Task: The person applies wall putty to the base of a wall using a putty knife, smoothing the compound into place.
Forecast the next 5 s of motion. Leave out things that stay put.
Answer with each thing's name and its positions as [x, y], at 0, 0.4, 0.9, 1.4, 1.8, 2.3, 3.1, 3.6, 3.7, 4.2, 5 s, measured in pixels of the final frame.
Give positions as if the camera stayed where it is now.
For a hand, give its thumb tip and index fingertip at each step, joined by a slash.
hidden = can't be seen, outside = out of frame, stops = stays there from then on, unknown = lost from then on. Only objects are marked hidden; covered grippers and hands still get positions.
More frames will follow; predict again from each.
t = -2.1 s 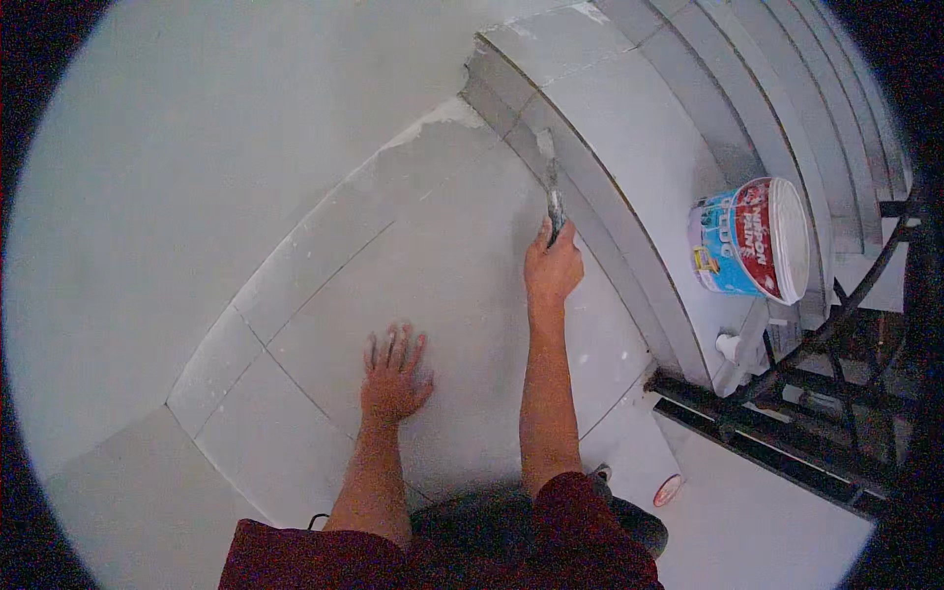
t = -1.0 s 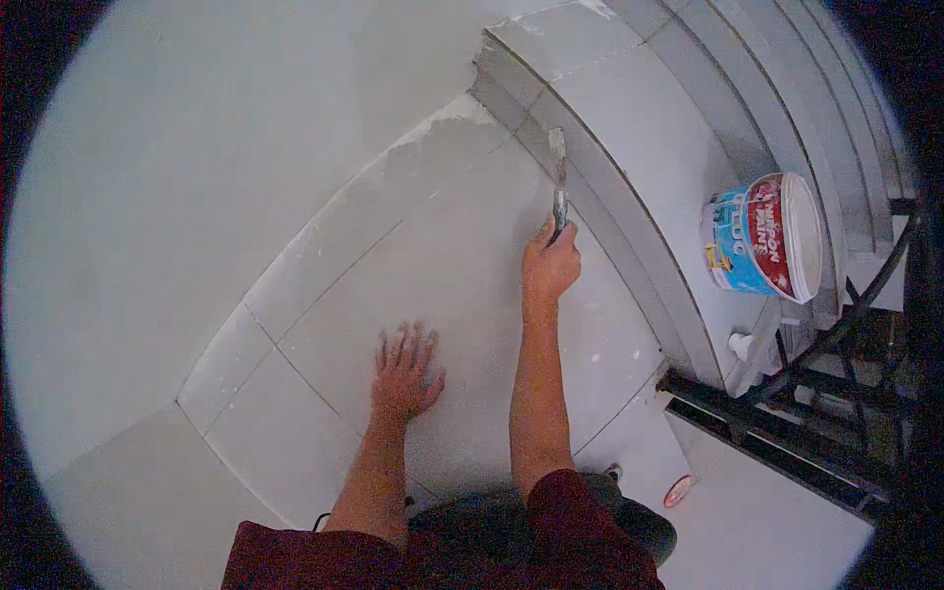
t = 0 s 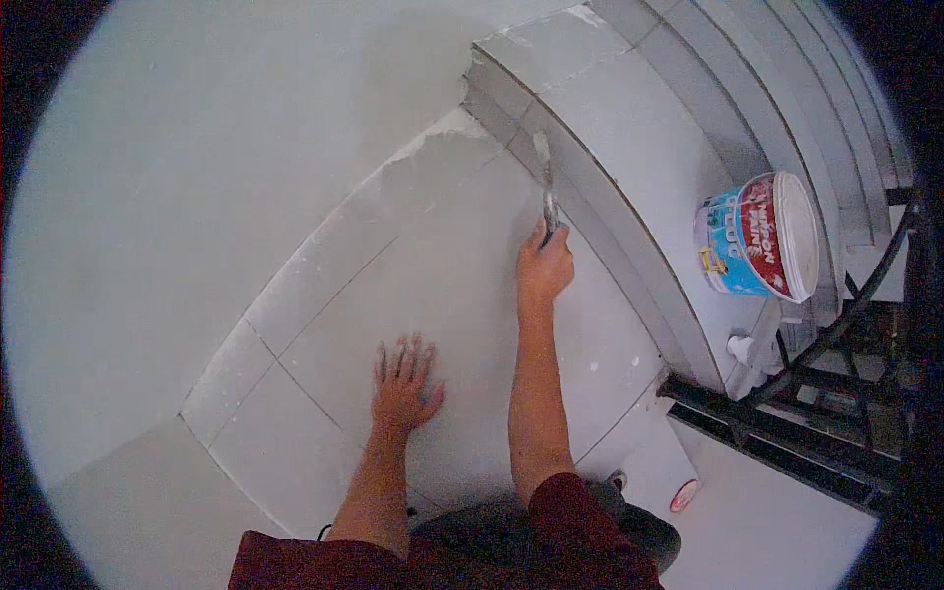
metal putty knife with dark handle: [549, 189] [549, 188] [555, 194] [566, 198] [559, 187] [554, 180] [506, 112] [500, 100] [501, 104] [509, 112] [501, 100]
right hand: [538, 225]/[552, 231] [540, 224]/[555, 231] [547, 230]/[564, 233] [560, 231]/[578, 236] [553, 220]/[570, 231] [553, 219]/[571, 222] [508, 142]/[529, 146] [498, 137]/[516, 141] [499, 140]/[517, 142] [505, 146]/[522, 141] [499, 131]/[520, 133]

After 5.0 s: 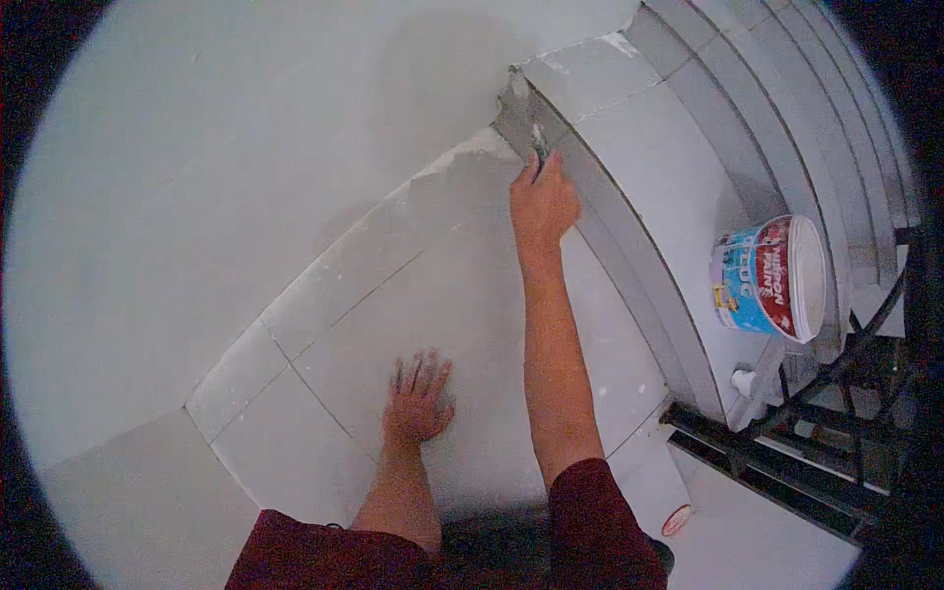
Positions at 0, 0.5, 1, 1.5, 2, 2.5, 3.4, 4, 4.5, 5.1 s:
metal putty knife with dark handle: [534, 127] [534, 125] [542, 138] [535, 128] [535, 127] [541, 144] [534, 130] [521, 131] [511, 138] [508, 134]
right hand: [530, 157]/[549, 161] [535, 158]/[552, 160] [537, 170]/[550, 182] [533, 162]/[549, 172] [534, 157]/[551, 161] [538, 173]/[551, 181] [532, 159]/[549, 168] [511, 160]/[527, 163] [502, 172]/[521, 178] [492, 176]/[514, 169]

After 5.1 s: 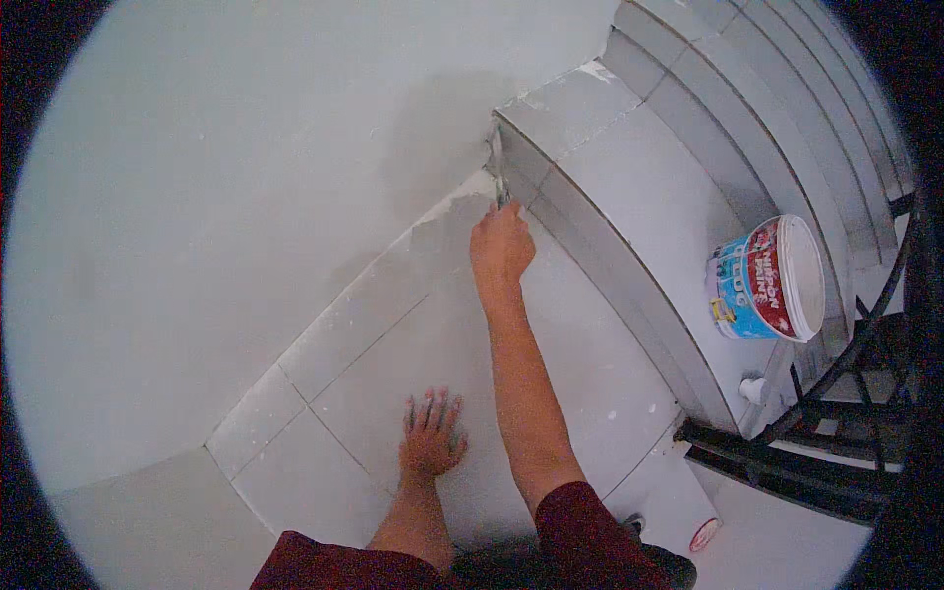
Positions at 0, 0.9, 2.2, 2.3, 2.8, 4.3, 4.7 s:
metal putty knife with dark handle: [499, 174] [497, 173] [494, 173] [496, 169] [514, 309] [568, 285] [564, 281]
right hand: [487, 216]/[508, 208] [487, 209]/[510, 199] [475, 207]/[507, 186] [481, 208]/[512, 185] [523, 321]/[522, 336] [578, 290]/[586, 298] [577, 283]/[586, 297]

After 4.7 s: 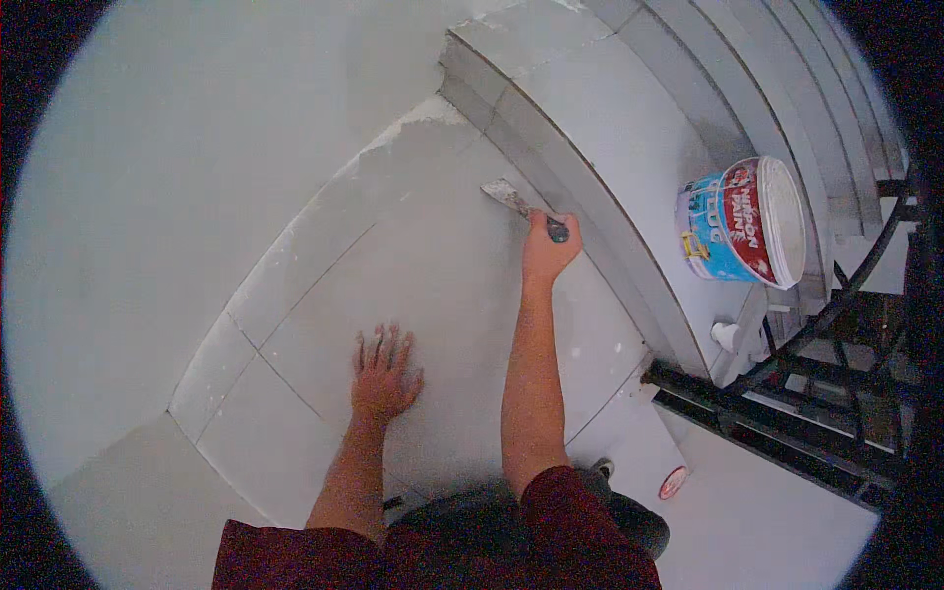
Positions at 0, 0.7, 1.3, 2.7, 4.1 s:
metal putty knife with dark handle: [524, 209] [535, 215] [539, 220] [520, 234] [536, 201]
right hand: [538, 212]/[547, 227] [555, 222]/[556, 228] [560, 223]/[557, 235] [521, 263]/[528, 260] [546, 226]/[544, 202]

